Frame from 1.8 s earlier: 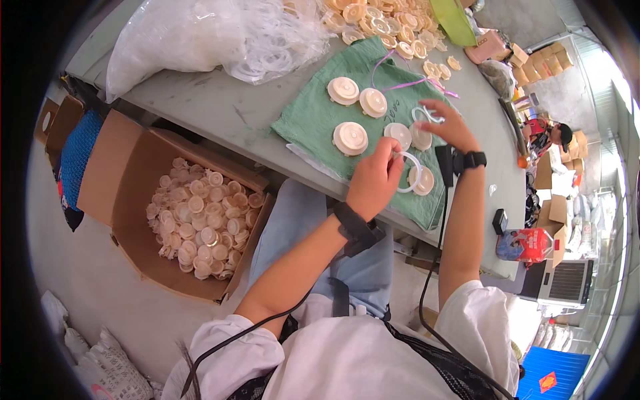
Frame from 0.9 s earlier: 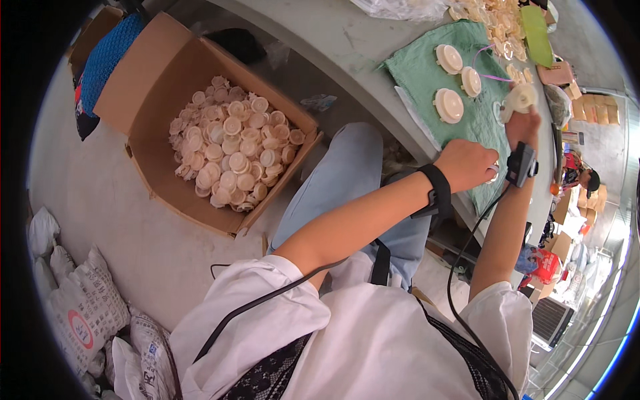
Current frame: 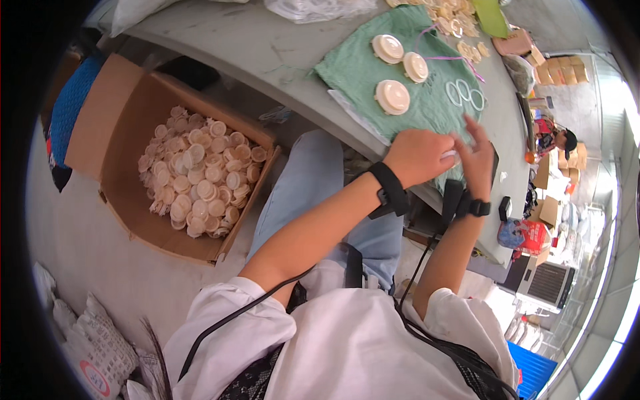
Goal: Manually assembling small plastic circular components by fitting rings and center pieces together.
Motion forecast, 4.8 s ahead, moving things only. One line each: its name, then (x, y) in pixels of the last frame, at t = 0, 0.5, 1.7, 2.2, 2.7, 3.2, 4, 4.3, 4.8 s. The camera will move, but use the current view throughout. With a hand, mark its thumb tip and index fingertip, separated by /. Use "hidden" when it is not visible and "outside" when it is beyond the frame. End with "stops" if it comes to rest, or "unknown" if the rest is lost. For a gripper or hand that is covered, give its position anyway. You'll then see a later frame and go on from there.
cream plastic cap with ring: (387, 48) (387, 48) (383, 51) (397, 62) (241, 78) hidden hidden hidden hidden
cream plastic cap with ring: (415, 67) (415, 67) (384, 50) (399, 61) (253, 74) hidden hidden hidden hidden
cream plastic cap with ring: (392, 97) (392, 97) (384, 49) (397, 61) (243, 78) hidden hidden hidden hidden
beige plastic cap: hidden (432, 96) (384, 47) (396, 60) (246, 78) hidden hidden hidden hidden
white silicone ring: (449, 155) hidden hidden hidden (458, 154) (450, 156) (431, 161) (428, 162) (419, 140)
cream plastic cap: hidden hidden hidden hidden hidden hidden (456, 63) (485, 66) (428, 119)
left hand: (448, 157)/(443, 151) (447, 159)/(443, 155) (433, 159)/(430, 153) (436, 140)/(443, 129) (446, 165)/(439, 160) (443, 163)/(434, 162) (435, 164)/(422, 164) (433, 163)/(422, 163) (428, 128)/(417, 138)
right hand: (452, 136)/(463, 120) (415, 109)/(416, 75) (375, 62)/(390, 38) (385, 72)/(399, 50) (237, 108)/(240, 51) (294, 41)/(301, 8) (452, 62)/(462, 64) (476, 65)/(487, 64) (427, 139)/(434, 119)

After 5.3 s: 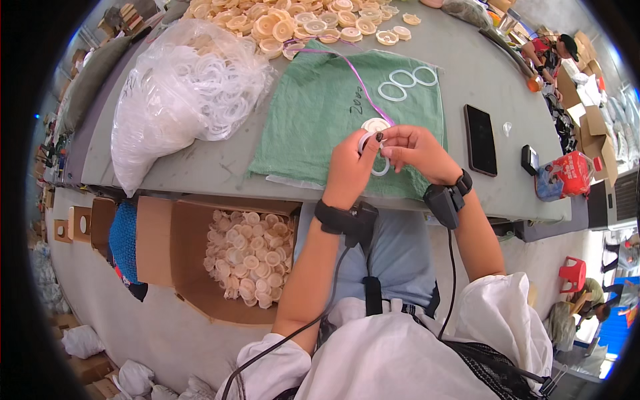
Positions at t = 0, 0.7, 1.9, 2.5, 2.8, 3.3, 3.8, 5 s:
white silicone ring: (374, 155) (374, 127) (372, 127) (375, 126) (343, 134) hidden hidden hidden
cream plastic cap: (375, 130) (374, 131) (372, 129) (375, 127) (343, 134) hidden hidden hidden
beige plastic cap: hidden hidden hidden hidden hidden hidden (388, 38) (353, 136)
left hand: (375, 137)/(373, 147) (355, 127)/(355, 119) (365, 113)/(351, 123) (378, 145)/(370, 119) (352, 156)/(339, 117) (222, 255)/(204, 236) (274, 174)/(268, 160) (275, 168)/(271, 156)
right hand: (385, 150)/(378, 144) (391, 130)/(390, 126) (386, 121)/(391, 118) (391, 115)/(393, 112) (390, 113)/(390, 113) (403, 55)/(405, 47) (381, 48)/(395, 35) (357, 116)/(353, 86)

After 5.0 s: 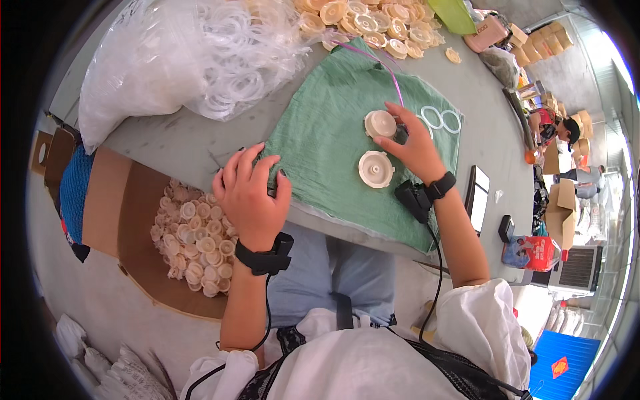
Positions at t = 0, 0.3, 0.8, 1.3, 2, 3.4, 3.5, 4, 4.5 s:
beige plastic cap: (380, 125) (373, 140) stops
translucent plastic cap: hidden hidden hidden (358, 110) (351, 177) stops
beige plastic cap: hidden hidden hidden hidden hidden hidden (400, 11) (402, 4) (360, 85)
left hand: (274, 175)/(273, 160) (275, 176)/(273, 160) (276, 185)/(274, 169) (276, 185)/(273, 168) (272, 196)/(271, 177) (274, 187)/(273, 171) stops
right hand: (377, 143)/(383, 109) (399, 103)/(403, 80) (419, 50)/(422, 38) (387, 108)/(380, 85) (420, 37)/(428, 42) (397, 34)/(396, 26) (399, 20)/(402, 11) (395, 12)/(404, 0) (413, 38)/(416, 28)

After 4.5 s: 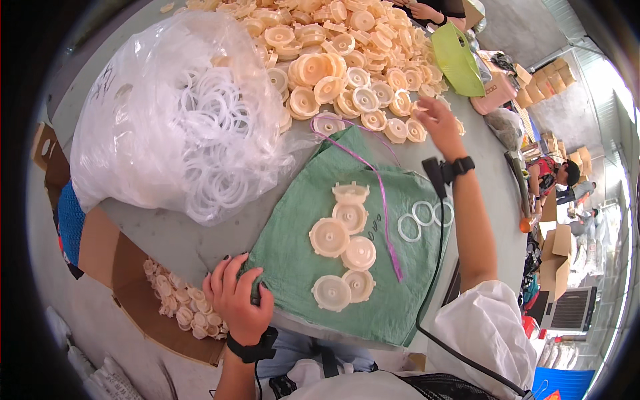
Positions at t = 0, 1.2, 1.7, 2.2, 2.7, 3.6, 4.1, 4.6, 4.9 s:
beige plastic cap: hidden hidden (431, 39) (446, 124) (399, 200) (342, 308) stops
beige plastic cap: hidden hidden hidden hidden hidden (405, 103) (405, 119) (387, 229) (387, 229)
left hand: (257, 290)/(255, 276) (245, 289)/(241, 290) (251, 284)/(246, 285) (248, 278)/(244, 277) (249, 274)/(245, 274) (248, 274)/(244, 273) (249, 273)/(244, 273) (249, 276)/(245, 276) (248, 281)/(243, 282)
right hand: (414, 112)/(418, 98) (412, 51)/(414, 54) (421, 57)/(429, 65) (441, 138)/(439, 138) (419, 209)/(413, 195) (404, 110)/(409, 97) (417, 122)/(413, 117) (407, 75)/(410, 67) (400, 70)/(410, 69)

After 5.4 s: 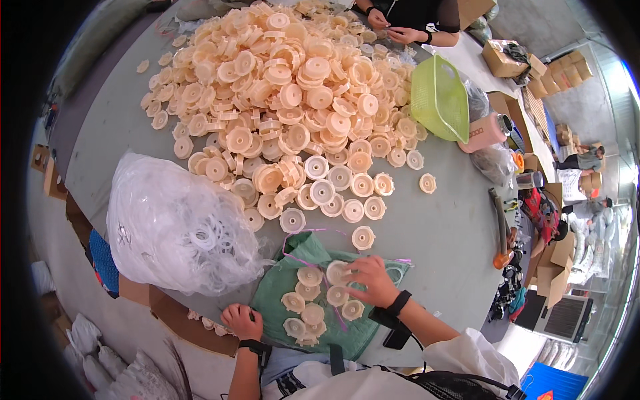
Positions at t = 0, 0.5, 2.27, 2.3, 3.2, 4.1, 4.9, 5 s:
white silicone ring: (391, 273) (391, 273) (391, 273) (391, 273) (391, 273) (391, 273) (393, 290) (374, 323)
beige plastic cap: (307, 339) (307, 339) (307, 339) (307, 339) (307, 339) (328, 338) (331, 355) (331, 355)
beige plastic cap: hidden hidden (368, 294) (367, 295) (347, 310) (346, 345) (350, 357) (350, 357)
left hand: (251, 311)/(248, 313) (244, 290)/(233, 285) (243, 270)/(238, 272) (241, 269)/(236, 271) (302, 328)/(300, 322) (323, 337)/(329, 331) (337, 345)/(335, 330) (348, 340)/(349, 322)
right hand: (349, 292)/(344, 276) (388, 67)/(390, 61) (363, 306)/(365, 295) (361, 308)/(364, 298) (351, 319)/(363, 310) (352, 333)/(351, 328) (382, 303)/(385, 298) (368, 334)/(369, 329)

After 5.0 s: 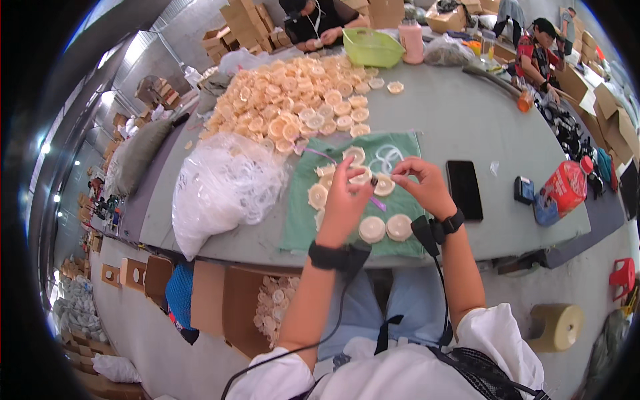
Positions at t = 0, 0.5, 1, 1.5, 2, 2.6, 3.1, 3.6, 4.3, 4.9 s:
white silicone ring: (393, 163) (402, 220) (399, 221) (399, 221) (401, 220) (403, 219) (403, 222) (361, 234) (370, 228) hidden
beige plastic cap: (372, 229) hidden hidden hidden hidden hidden hidden (361, 236) (370, 230) hidden
beige plastic cap: (383, 184) (383, 184) (383, 184) (383, 184) (383, 184) (383, 184) (383, 184) (386, 175) (400, 199) hidden
left hand: (369, 183)/(359, 164) (387, 225)/(384, 225) (387, 230)/(386, 224) (384, 221)/(385, 217) (390, 218)/(390, 214) (388, 214)/(388, 212) (391, 226)/(391, 216) (361, 240)/(356, 226) (374, 241)/(362, 223) (334, 230)/(323, 217)
right hand: (395, 179)/(394, 174) (417, 221)/(413, 217) (413, 226)/(417, 221) (412, 214)/(416, 212) (413, 213)/(416, 213) (413, 212)/(417, 211) (416, 216)/(417, 211) (397, 178)/(399, 175) (413, 189)/(418, 187) (362, 207)/(362, 200)

